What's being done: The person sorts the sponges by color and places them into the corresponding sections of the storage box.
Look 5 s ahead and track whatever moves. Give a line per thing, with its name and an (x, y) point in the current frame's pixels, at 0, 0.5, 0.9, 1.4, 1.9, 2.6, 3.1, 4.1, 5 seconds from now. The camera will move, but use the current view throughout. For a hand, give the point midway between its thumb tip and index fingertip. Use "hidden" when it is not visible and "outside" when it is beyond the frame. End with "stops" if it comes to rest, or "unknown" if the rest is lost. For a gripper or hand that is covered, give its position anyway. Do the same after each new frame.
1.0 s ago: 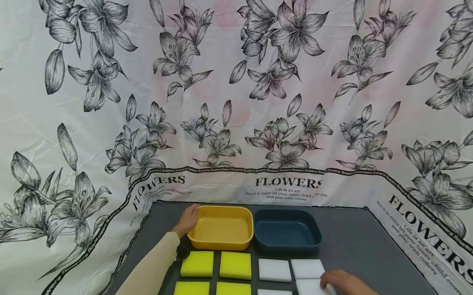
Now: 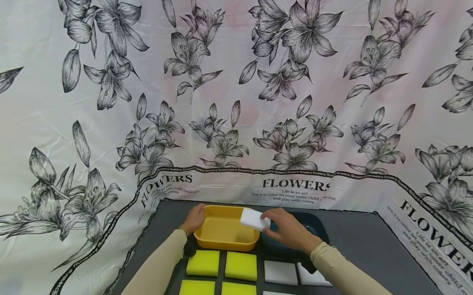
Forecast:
white sponge: (254, 219) (229, 220) (218, 226) stops
right hand: (265, 224) (239, 223) (228, 228) (224, 230) (224, 229) (245, 216) (279, 216) (339, 252) (329, 277)

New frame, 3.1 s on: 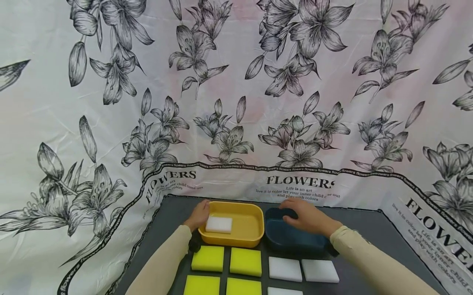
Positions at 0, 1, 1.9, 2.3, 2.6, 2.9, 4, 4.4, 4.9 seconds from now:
white sponge: (320, 270) (320, 270) (320, 270) (322, 270) (322, 271) (324, 270) (324, 245) (307, 231) (282, 223)
right hand: (284, 213) (344, 250) (334, 274) (332, 278) (332, 276) (333, 276) (333, 249) (315, 234) (291, 226)

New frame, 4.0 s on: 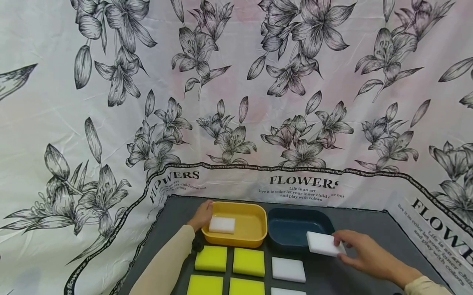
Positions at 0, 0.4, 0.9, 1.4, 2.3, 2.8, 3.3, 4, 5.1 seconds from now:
white sponge: (325, 244) (308, 230) (283, 223) (262, 210) (237, 217) (231, 219) (223, 219) stops
right hand: (337, 250) (318, 234) (294, 226) (272, 215) (247, 219) (241, 220) (234, 221) (233, 224) (268, 228)

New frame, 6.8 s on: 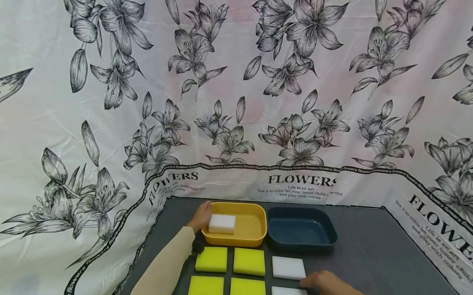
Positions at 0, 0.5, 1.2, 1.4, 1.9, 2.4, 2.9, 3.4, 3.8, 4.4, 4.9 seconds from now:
white sponge: (288, 292) (287, 291) (293, 279) (291, 260) (279, 232) (270, 218) (259, 216) (251, 220) (248, 222) (245, 225) (244, 227)
right hand: (303, 293) outside (302, 278) (301, 260) (290, 232) (280, 219) (269, 217) (262, 219) (259, 221) (256, 225) (255, 227)

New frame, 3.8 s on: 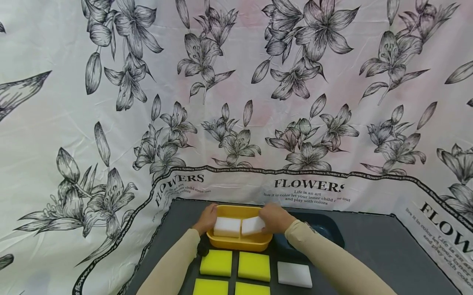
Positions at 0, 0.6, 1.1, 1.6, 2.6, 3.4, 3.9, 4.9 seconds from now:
right hand: (265, 225) (262, 229) (260, 231) (262, 232) (274, 235) (302, 259) (308, 273) (304, 275)

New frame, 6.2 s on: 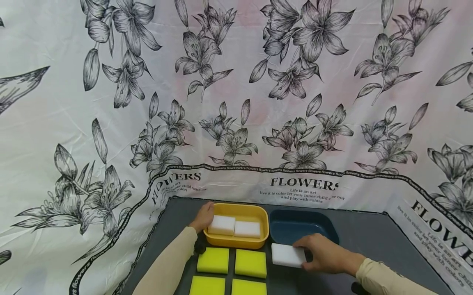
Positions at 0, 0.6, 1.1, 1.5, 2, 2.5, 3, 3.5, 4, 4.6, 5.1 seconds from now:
white sponge: (288, 256) (279, 233) (267, 226) (259, 223) (256, 221) (253, 220) (250, 223) stops
right hand: (297, 256) (287, 232) (276, 226) (268, 224) (265, 222) (262, 222) (260, 224) (258, 226) (258, 228) (268, 211) (293, 201)

